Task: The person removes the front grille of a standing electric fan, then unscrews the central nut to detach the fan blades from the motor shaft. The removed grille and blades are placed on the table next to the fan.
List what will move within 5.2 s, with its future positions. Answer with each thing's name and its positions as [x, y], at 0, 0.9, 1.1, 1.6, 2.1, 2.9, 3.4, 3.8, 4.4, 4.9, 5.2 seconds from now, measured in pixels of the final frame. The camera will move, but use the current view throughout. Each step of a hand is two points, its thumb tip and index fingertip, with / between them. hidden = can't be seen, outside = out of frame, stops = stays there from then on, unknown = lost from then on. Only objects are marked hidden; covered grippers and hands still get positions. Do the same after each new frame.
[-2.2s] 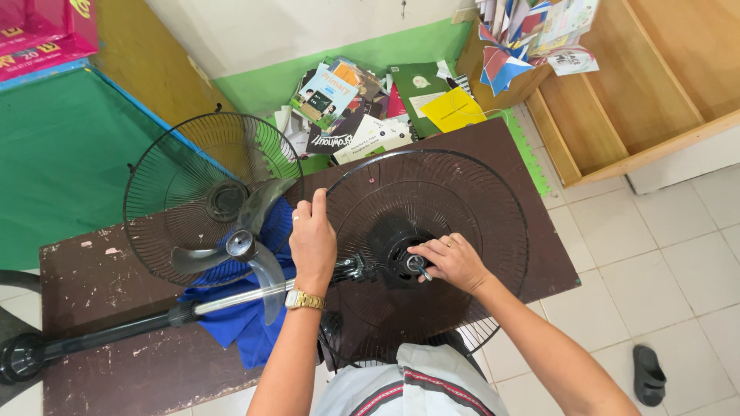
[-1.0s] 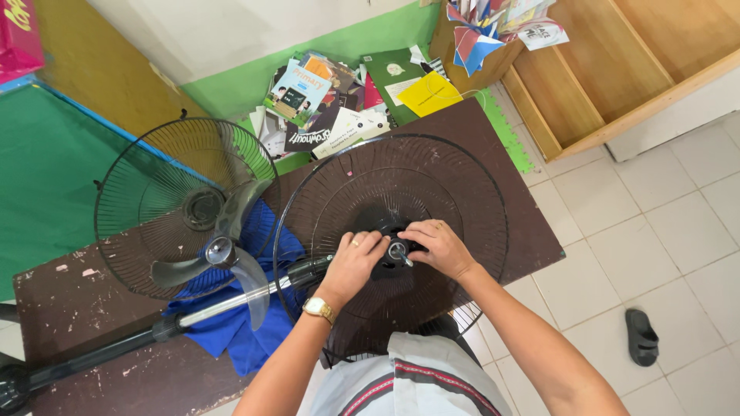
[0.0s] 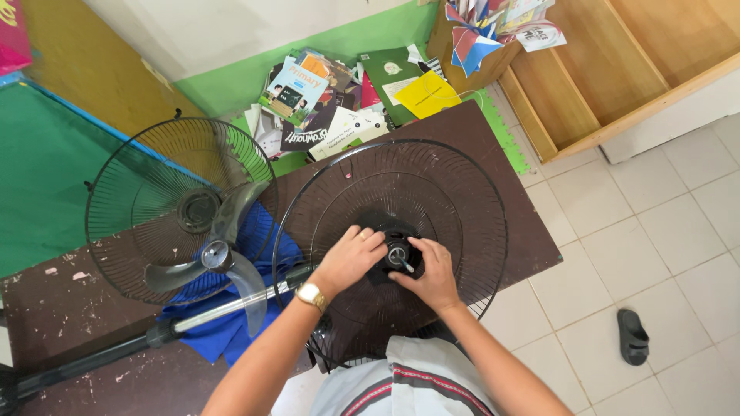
left hand: [375, 255]/[382, 248] [373, 266]/[378, 259] [378, 272]/[382, 261] [383, 286]/[386, 263] [378, 273]/[384, 248] [378, 260]/[384, 248] [382, 286]/[388, 265] [388, 258]/[410, 239] [404, 265]/[390, 242] [384, 261]/[392, 237] [397, 281]/[388, 272]
right hand: [395, 275]/[413, 241] [401, 272]/[404, 243] [412, 270]/[402, 241] [416, 256]/[395, 237] [415, 253]/[392, 234] [390, 269]/[399, 238] [405, 255]/[382, 253] [428, 256]/[432, 217] [409, 271]/[415, 235] [412, 252]/[400, 236] [402, 236]/[403, 233]

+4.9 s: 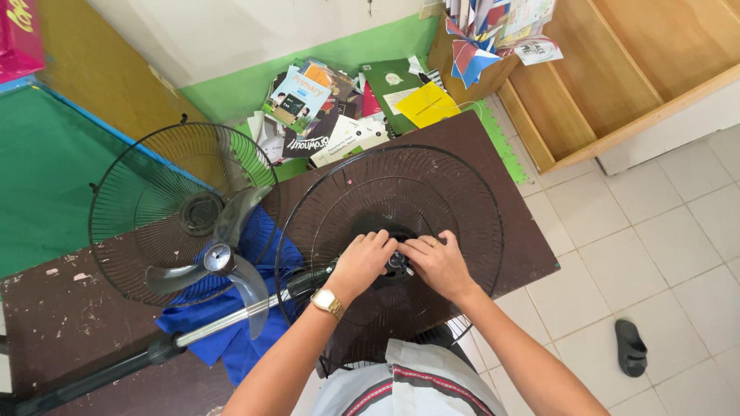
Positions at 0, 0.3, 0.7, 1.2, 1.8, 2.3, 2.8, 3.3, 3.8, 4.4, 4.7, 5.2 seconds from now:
left hand: [383, 270]/[392, 246] [395, 290]/[387, 281] [375, 276]/[380, 253] [371, 286]/[376, 259] [378, 297]/[385, 288] [373, 288]/[380, 261] [375, 278]/[382, 258] [381, 284]/[385, 269] [377, 281]/[385, 258] [381, 287]/[385, 254] [382, 284]/[387, 249] [392, 282]/[392, 244]
right hand: [411, 261]/[399, 245] [402, 245]/[403, 242] [427, 251]/[421, 244] [421, 245]/[421, 237] [450, 224]/[437, 213] [434, 234]/[430, 227] [443, 234]/[433, 224] [456, 226]/[446, 215] [450, 234]/[437, 234] [455, 232]/[438, 230] [443, 250]/[441, 255] [442, 247]/[435, 249]

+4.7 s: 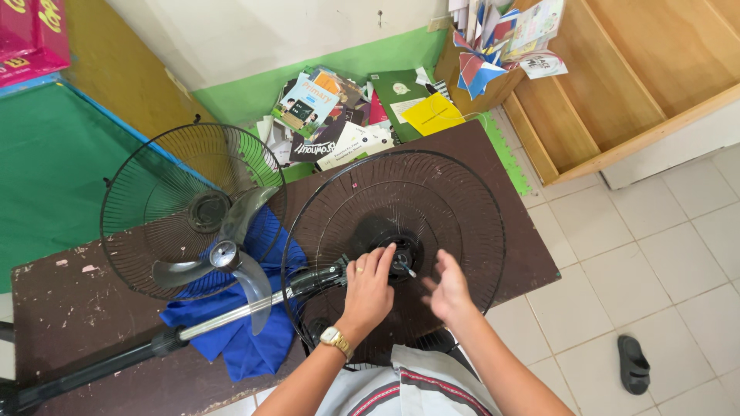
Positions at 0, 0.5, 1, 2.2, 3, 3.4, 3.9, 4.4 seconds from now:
left hand: [382, 284]/[388, 249] [391, 283]/[393, 244] [402, 286]/[392, 240] [399, 289]/[384, 259] [409, 301]/[388, 292] [398, 299]/[387, 277] [398, 308]/[391, 305] [394, 279]/[388, 260]
right hand: [442, 253]/[441, 259] [442, 250]/[434, 252] [436, 242]/[424, 233] [446, 239]/[434, 231] [445, 239]/[430, 232] [441, 252]/[430, 251] [457, 235]/[444, 226] [431, 252]/[416, 250]

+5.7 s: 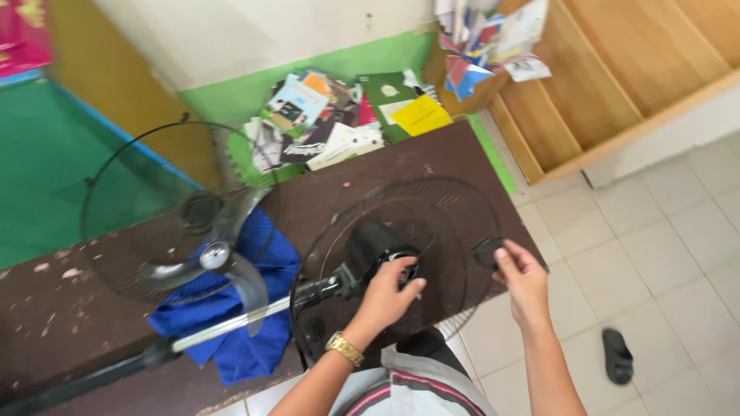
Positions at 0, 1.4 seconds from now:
left hand: [420, 282]/[411, 259] [311, 278]/[303, 259]
right hand: [502, 254]/[504, 243] [495, 238]/[486, 236]

